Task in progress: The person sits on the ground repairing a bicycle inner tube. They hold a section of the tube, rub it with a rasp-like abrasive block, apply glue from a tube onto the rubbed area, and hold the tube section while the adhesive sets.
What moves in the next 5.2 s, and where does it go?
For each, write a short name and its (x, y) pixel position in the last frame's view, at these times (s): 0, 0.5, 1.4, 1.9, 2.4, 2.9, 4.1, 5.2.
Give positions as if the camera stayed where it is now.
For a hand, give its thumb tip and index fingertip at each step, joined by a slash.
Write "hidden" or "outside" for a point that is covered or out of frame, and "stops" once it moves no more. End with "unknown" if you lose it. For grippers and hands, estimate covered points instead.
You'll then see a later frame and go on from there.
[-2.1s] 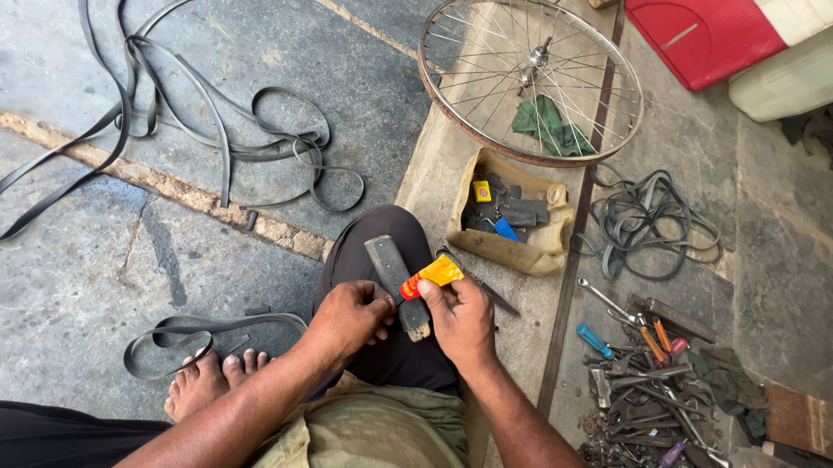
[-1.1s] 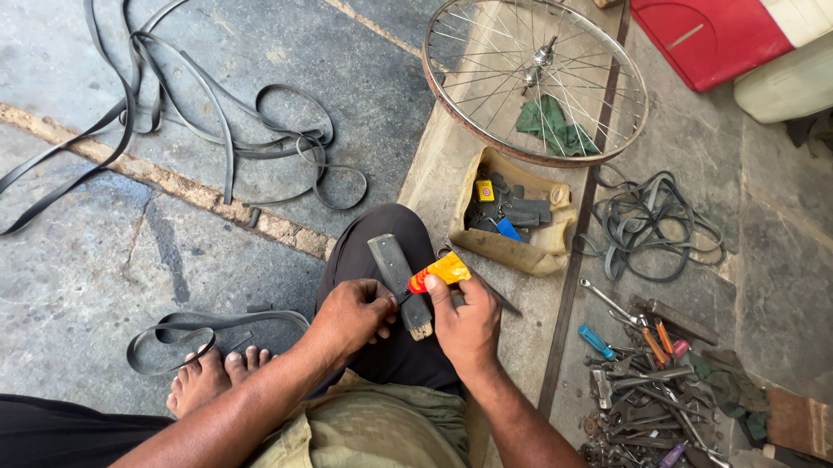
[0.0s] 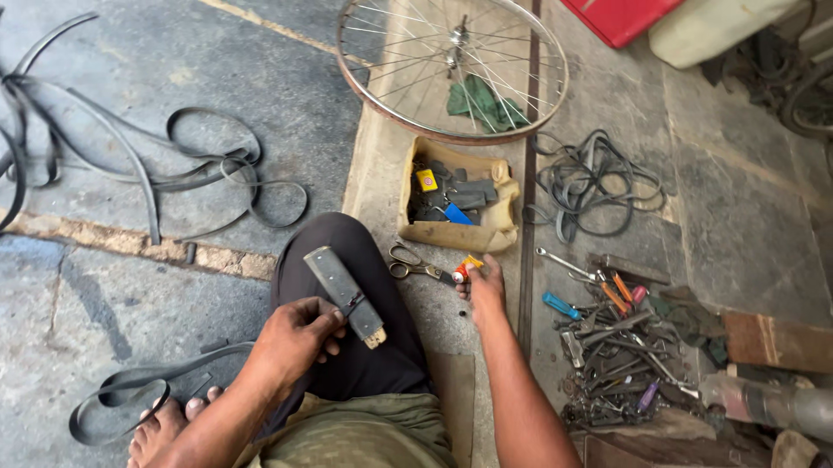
right hand: (466, 254)/(479, 244) (451, 264)/(455, 245) (355, 356)/(358, 301) (357, 351)/(360, 297) (367, 342)/(359, 297) (359, 345)/(357, 298) (356, 343)/(360, 293) (362, 325)/(380, 277)

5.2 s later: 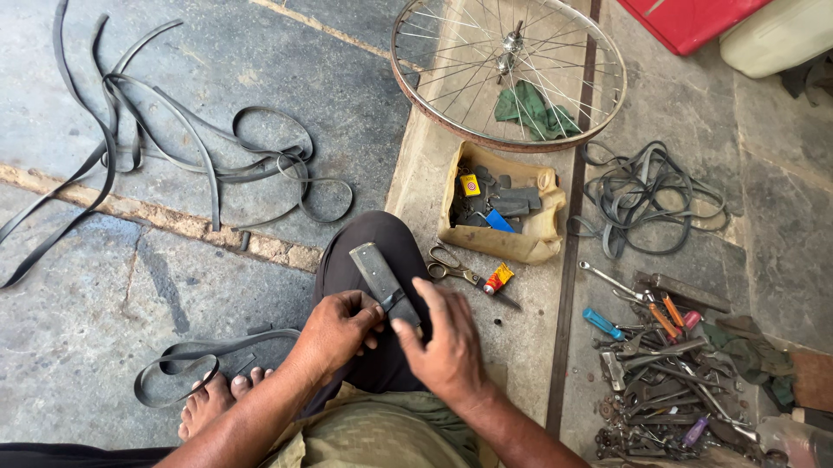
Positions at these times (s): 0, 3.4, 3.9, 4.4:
black rubber inner tube strip: (391, 300) (259, 173) (281, 184) (230, 183)
left hand: (378, 309)/(377, 324) (260, 179)/(262, 179) (267, 189)/(271, 191) (240, 197)/(238, 195)

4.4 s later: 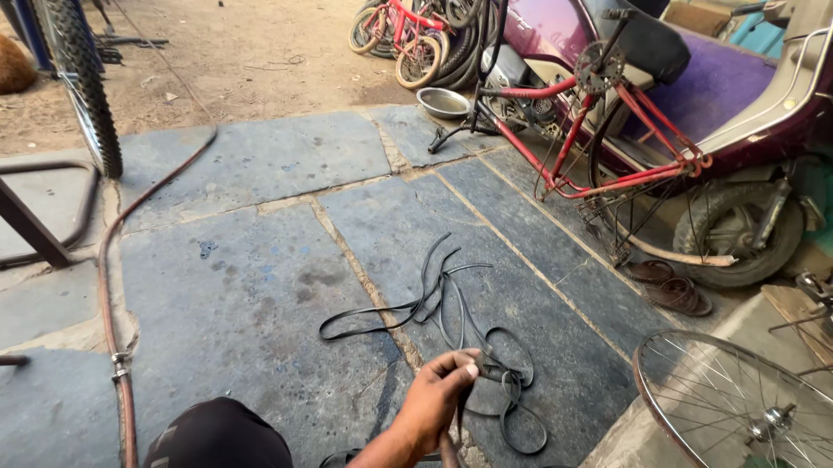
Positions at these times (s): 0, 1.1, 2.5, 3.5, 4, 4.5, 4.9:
black rubber inner tube strip: (479, 368) (499, 418) (492, 429) (484, 443) (482, 446) (487, 446) (471, 451)
left hand: (478, 381)/(478, 379) (483, 419)/(486, 418) (471, 425)/(479, 421) (471, 443)/(483, 440) (469, 449)/(480, 447) (469, 446)/(481, 446) (454, 448)/(451, 453)
right hand: (438, 445)/(434, 424) (502, 433)/(495, 411) (512, 451)/(507, 437) (491, 449)/(496, 446) (489, 452)/(494, 446) (482, 444)/(513, 438) (493, 456)/(503, 435)

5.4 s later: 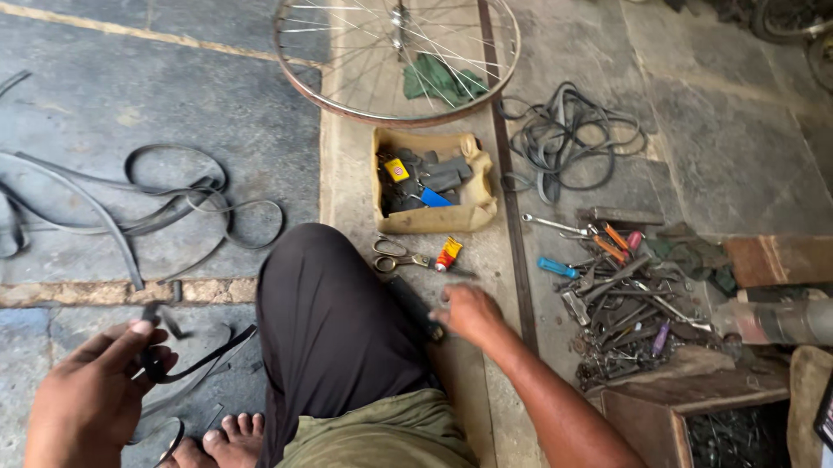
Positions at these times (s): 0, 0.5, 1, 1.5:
flat grey abrasive block: (414, 307) (407, 284) (399, 291) hidden
black rubber inner tube strip: (159, 341) (152, 323) (322, 261) (319, 264)
left hand: (133, 327)/(148, 329) (102, 269)/(98, 252) (389, 280)/(395, 278) (396, 283)/(391, 275)
right hand: (434, 311)/(446, 297) (404, 297)/(414, 270) (393, 308)/(396, 274) (452, 278)/(434, 253)

